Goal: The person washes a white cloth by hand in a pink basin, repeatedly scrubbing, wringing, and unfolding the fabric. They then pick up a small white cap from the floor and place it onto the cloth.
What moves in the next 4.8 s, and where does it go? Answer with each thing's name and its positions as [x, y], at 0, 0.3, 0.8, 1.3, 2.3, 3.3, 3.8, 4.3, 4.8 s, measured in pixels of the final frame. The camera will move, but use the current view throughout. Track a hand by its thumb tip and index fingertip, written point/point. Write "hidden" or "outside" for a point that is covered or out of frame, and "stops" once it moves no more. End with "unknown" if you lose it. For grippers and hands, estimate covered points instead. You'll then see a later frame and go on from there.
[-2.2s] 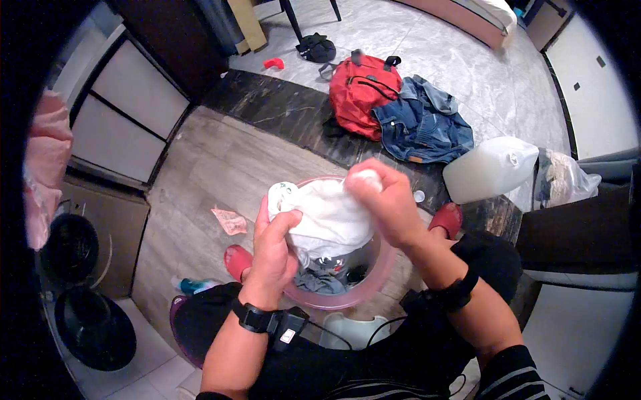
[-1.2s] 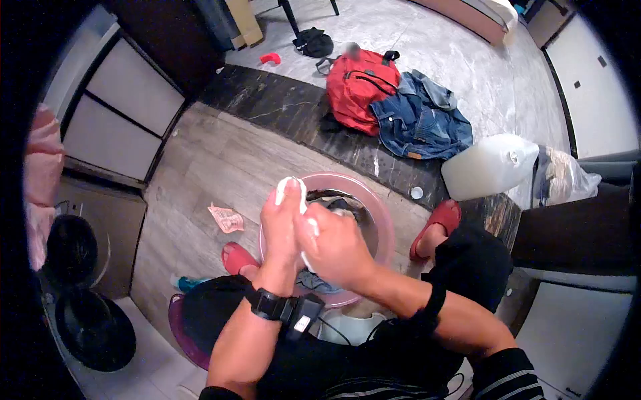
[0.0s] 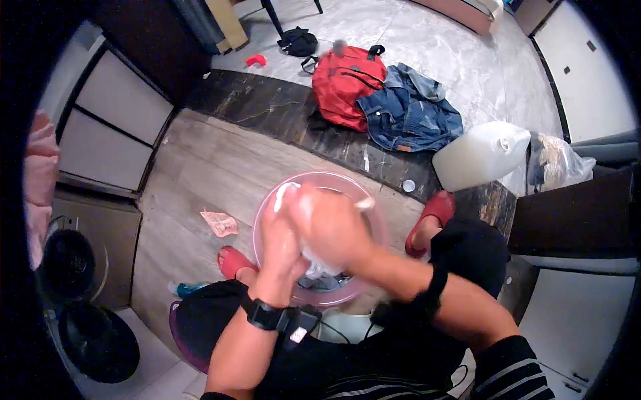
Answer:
white cloth: [312, 255] [295, 207] [326, 215] [334, 210] [322, 233] [281, 217] [268, 215] [268, 204] [311, 200]
left hand: [284, 194]/[299, 195] [283, 186]/[297, 186] [287, 191]/[299, 191] [287, 195]/[301, 191] [289, 187]/[307, 184] [209, 191]/[224, 181] [198, 194]/[217, 166] [200, 190]/[224, 157] [260, 198]/[271, 197]
right hand: [292, 211]/[296, 196] [283, 230]/[284, 220] [283, 233]/[289, 230] [289, 216]/[297, 214] [323, 168]/[327, 175] [333, 195]/[325, 203] [314, 272]/[313, 262] [303, 221]/[306, 226] [346, 157]/[331, 163]

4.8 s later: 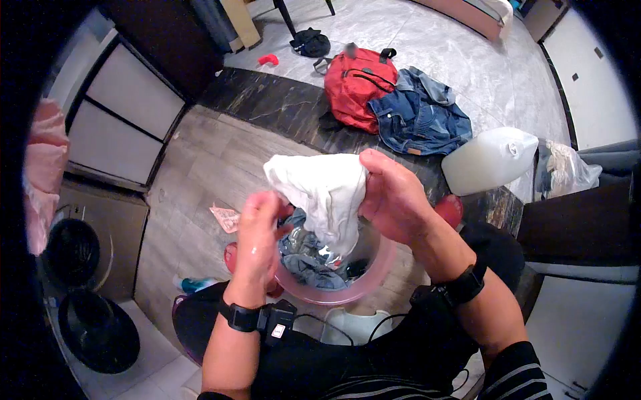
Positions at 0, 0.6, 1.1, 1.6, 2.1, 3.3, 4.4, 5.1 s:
white cloth: [325, 195] [336, 212] [338, 189] [325, 204] [300, 228] [304, 197] [341, 249] [328, 256]
left hand: [273, 193]/[284, 192] [327, 229]/[328, 213] [257, 199]/[266, 194] [246, 196]/[254, 203] [247, 197]/[261, 202] [290, 177]/[313, 183] [314, 181]/[336, 188] [306, 187]/[327, 193]
right hand: [361, 154]/[346, 160] [345, 171]/[339, 184] [398, 125]/[389, 135] [368, 142]/[364, 137] [339, 206]/[343, 200] [302, 200]/[315, 199] [323, 186]/[323, 168] [317, 185]/[315, 171]

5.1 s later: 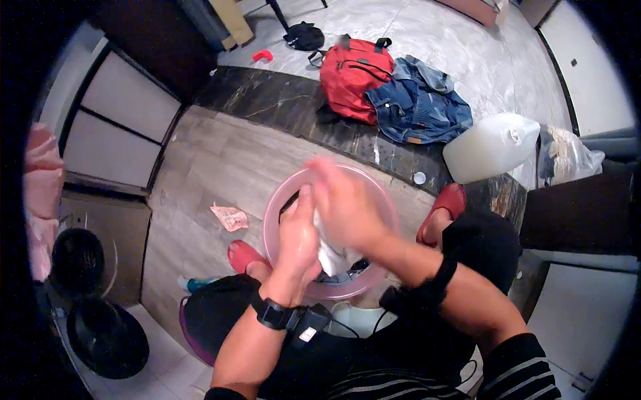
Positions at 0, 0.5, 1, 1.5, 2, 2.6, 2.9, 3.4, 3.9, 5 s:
white cloth: [329, 252] [327, 249] [333, 249] [330, 252] [312, 215] [321, 224] [323, 234] [334, 248] [338, 252] [320, 233]
left hand: [302, 183]/[324, 187] [301, 180]/[327, 184] [305, 179]/[328, 182] [305, 188]/[332, 188] [245, 183]/[299, 180] [300, 205]/[300, 194] [307, 223]/[306, 214] [322, 233]/[315, 228] [331, 242]/[319, 233] [301, 224]/[305, 215]
right hand: [313, 180]/[310, 165] [314, 182]/[310, 167] [320, 172]/[317, 158] [313, 177]/[311, 168] [327, 174]/[324, 178] [325, 185]/[332, 190] [327, 212]/[331, 210] [345, 223]/[351, 223] [349, 238]/[356, 237] [334, 204]/[334, 210]

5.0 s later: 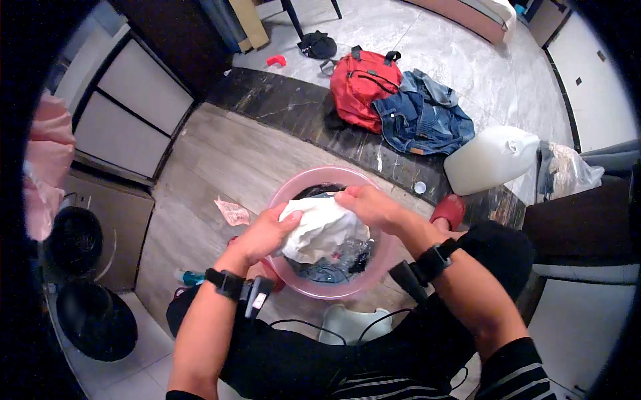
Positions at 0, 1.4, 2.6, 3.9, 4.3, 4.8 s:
white cloth: [320, 226] [323, 196] [321, 253] stops
left hand: [302, 214]/[307, 209] [299, 187]/[317, 196] [300, 188]/[323, 192] [310, 196]/[328, 202] [314, 195]/[333, 203] [309, 199]/[329, 205]
right hand: [336, 199]/[335, 206] [305, 195]/[302, 179] [315, 195]/[311, 181] [314, 198]/[312, 181] [319, 191]/[316, 174] [316, 198]/[313, 185]

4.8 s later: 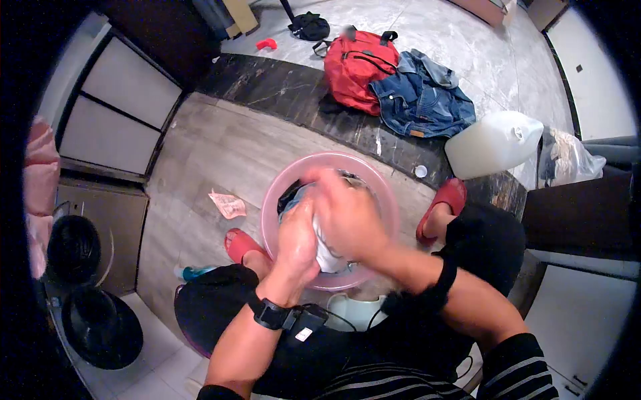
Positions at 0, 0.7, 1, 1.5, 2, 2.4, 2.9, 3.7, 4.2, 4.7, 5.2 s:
white cloth: [327, 254] [315, 254] [323, 257] [318, 257] [359, 206] [335, 246] [332, 246] [337, 248] [336, 246] [333, 249] [331, 252]
left hand: [308, 194]/[330, 199] [300, 185]/[326, 189] [301, 189]/[325, 194] [300, 184]/[326, 191] [304, 190]/[328, 198] [316, 186]/[342, 192] [312, 191]/[336, 194] [313, 194]/[335, 192] stops
right hand: [317, 194]/[312, 180] [308, 202]/[303, 186] [311, 205]/[305, 187] [308, 217]/[299, 194] [309, 222]/[300, 199] [330, 179]/[325, 162] [329, 182]/[323, 169] [324, 188]/[319, 175] [328, 178]/[327, 167] [329, 184]/[325, 172] [322, 194]/[319, 180]

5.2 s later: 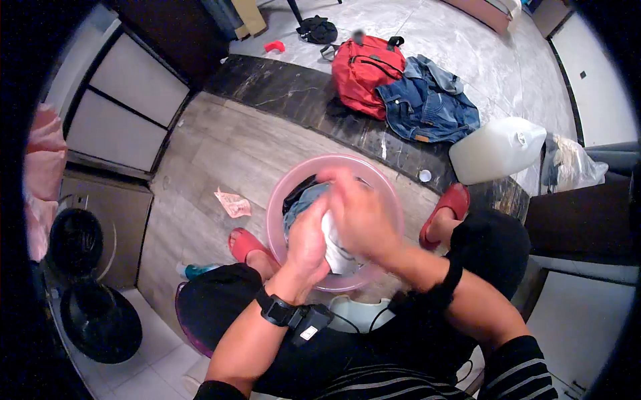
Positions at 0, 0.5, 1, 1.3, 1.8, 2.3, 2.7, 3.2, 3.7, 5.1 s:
white cloth: [337, 250] [329, 257] [364, 208] [327, 249] [363, 212] [360, 209] [338, 244] [338, 245] [338, 245] [317, 195]
left hand: [324, 195]/[347, 194] [316, 197]/[338, 196] [315, 195]/[339, 194] [319, 193]/[341, 193] [317, 196]/[340, 195] [313, 195]/[338, 195] [324, 195]/[347, 195] [323, 193]/[343, 198] [327, 197]/[347, 197] [274, 182]/[282, 174]
right hand: [329, 193]/[327, 179] [321, 209]/[318, 192] [323, 219]/[314, 206] [327, 209]/[320, 193] [321, 225]/[312, 204] [322, 210]/[318, 198] [335, 181]/[333, 173] [335, 190]/[333, 175] [342, 192]/[336, 184] [343, 203]/[348, 206]

